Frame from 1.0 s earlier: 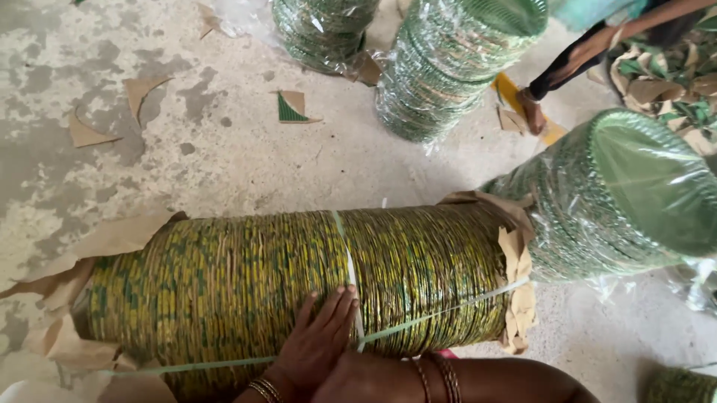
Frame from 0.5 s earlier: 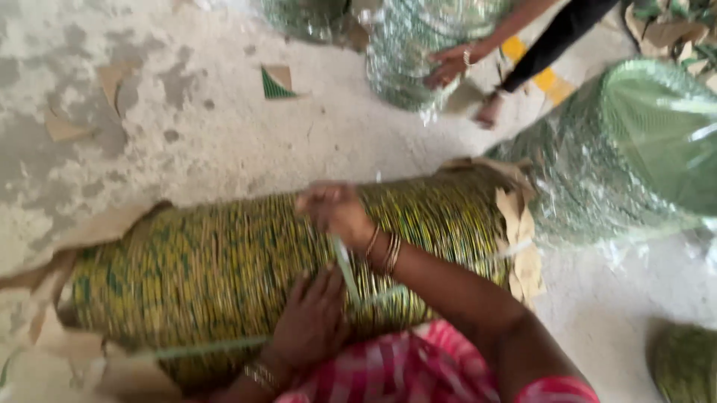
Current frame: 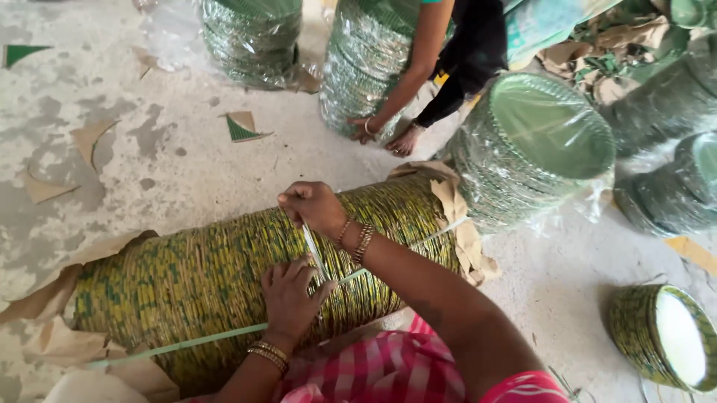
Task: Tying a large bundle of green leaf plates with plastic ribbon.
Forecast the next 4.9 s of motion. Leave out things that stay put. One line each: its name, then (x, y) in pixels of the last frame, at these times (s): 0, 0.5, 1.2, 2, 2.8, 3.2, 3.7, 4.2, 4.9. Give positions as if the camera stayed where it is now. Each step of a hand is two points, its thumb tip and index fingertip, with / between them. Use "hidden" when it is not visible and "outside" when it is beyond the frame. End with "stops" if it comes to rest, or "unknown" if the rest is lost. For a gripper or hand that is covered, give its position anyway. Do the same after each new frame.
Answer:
pale green plastic ribbon: (315, 253) (318, 257) (321, 256) (321, 260) (326, 264) (310, 257) (316, 262) (332, 286) (336, 289)
left hand: (334, 284)/(314, 277) (331, 284)/(316, 274) (333, 284)/(314, 281) (328, 298)/(318, 281) (327, 301)/(322, 298) (336, 309)/(331, 299) (342, 308)/(343, 299) (332, 300)/(329, 301) (333, 297)/(336, 283)
right hand: (280, 197)/(283, 209) (348, 200)/(344, 201) (327, 260)/(328, 260) (323, 263)/(326, 265) (322, 256)/(323, 257) (315, 251)/(315, 256) (317, 278)/(323, 273) (346, 302)/(341, 296) (333, 314)/(330, 305)

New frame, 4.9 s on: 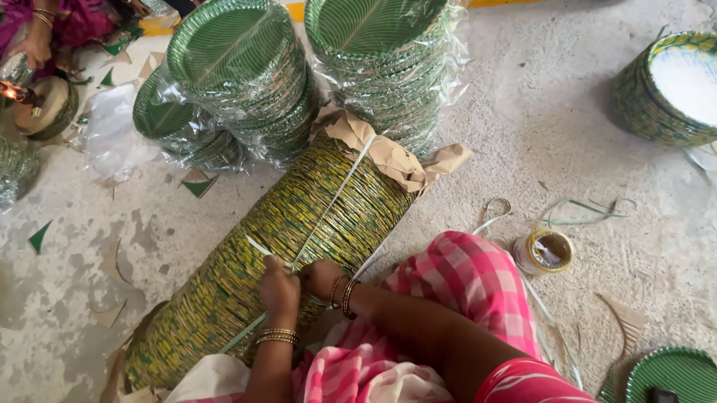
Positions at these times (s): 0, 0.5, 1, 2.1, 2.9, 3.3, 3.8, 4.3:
pale green plastic ribbon: (287, 265) (289, 272) (283, 268) (283, 264) (289, 264) (283, 267) (270, 262) (280, 259)
right hand: (301, 284)/(297, 279) (296, 286)/(300, 281) (286, 282)/(299, 277) (297, 246)/(298, 258) (301, 272)/(301, 276) (284, 274)/(297, 274) (258, 258)/(256, 256) (272, 254)/(275, 252)

